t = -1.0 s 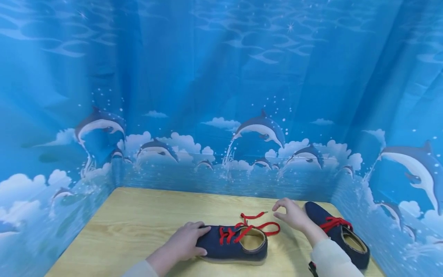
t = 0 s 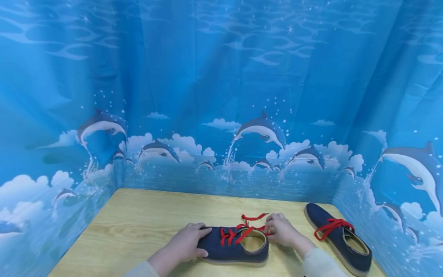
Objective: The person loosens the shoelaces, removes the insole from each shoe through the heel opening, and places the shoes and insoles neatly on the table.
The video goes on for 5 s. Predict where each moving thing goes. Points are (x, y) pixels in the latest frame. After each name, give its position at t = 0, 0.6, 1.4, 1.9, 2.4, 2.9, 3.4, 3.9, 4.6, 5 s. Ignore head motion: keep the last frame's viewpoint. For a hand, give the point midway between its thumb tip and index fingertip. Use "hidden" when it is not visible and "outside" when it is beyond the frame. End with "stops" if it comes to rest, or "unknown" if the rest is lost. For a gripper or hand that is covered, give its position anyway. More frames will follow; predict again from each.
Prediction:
right hand: (266, 238) (275, 211) (287, 191) (279, 200) (270, 205) (261, 217) (256, 233) (258, 238) (257, 243) (255, 241)

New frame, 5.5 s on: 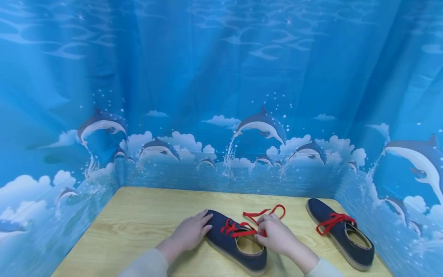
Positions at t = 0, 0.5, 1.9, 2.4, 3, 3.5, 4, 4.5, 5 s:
left hand: (212, 221) (216, 214) (218, 217) (223, 211) (223, 211) (224, 220) (222, 228) (219, 232) (217, 231)
right hand: (257, 240) (254, 245) (245, 244) (240, 244) (238, 242) (239, 235) (237, 234) (234, 231) (240, 231)

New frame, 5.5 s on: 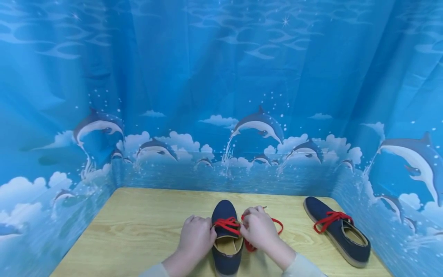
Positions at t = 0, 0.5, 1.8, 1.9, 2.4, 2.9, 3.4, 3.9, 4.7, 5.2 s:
left hand: (210, 231) (212, 232) (213, 223) (212, 224) (207, 225) (208, 226) (214, 227) (214, 228) (216, 202) (220, 201)
right hand: (244, 230) (242, 230) (240, 224) (240, 224) (245, 225) (245, 225) (241, 224) (237, 226) (235, 234) (235, 240)

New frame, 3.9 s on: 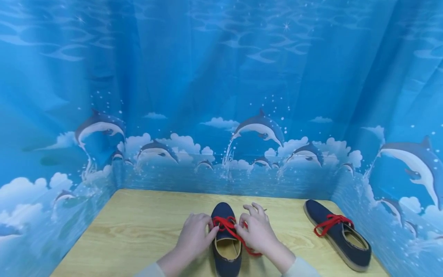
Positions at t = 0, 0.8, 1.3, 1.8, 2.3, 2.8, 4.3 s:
left hand: (214, 231) (216, 204) (220, 203) (223, 208) (217, 209) (212, 212) (211, 213)
right hand: (238, 228) (235, 237) (235, 242) (241, 246) (245, 244) (249, 239) (254, 239)

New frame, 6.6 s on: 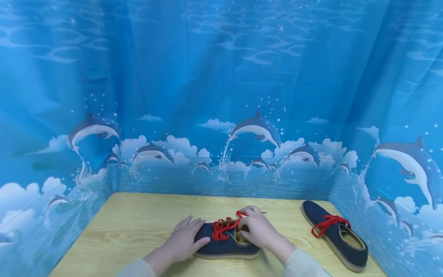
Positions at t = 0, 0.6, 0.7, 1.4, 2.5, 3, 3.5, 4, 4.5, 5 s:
tan insole: hidden hidden hidden (240, 238) (241, 232) (243, 229) (254, 227) (267, 226) (288, 219) (297, 211)
right hand: (239, 233) (237, 238) (238, 238) (236, 234) (238, 225) (243, 219) (256, 215) (273, 215) (296, 208) (306, 205)

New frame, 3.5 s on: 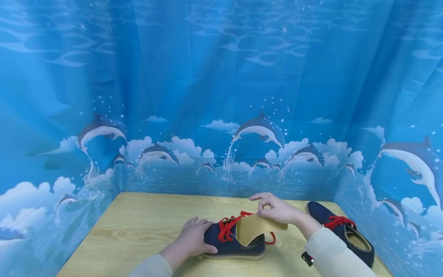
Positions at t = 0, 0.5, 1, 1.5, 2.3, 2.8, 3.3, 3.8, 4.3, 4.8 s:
tan insole: (258, 226) (271, 226) (292, 218) (301, 211) (295, 221) (285, 232) (281, 232) stops
right hand: (260, 215) (277, 215) (300, 208) (310, 205) (304, 218) (296, 238) (292, 239) (278, 229) (263, 230) (261, 232)

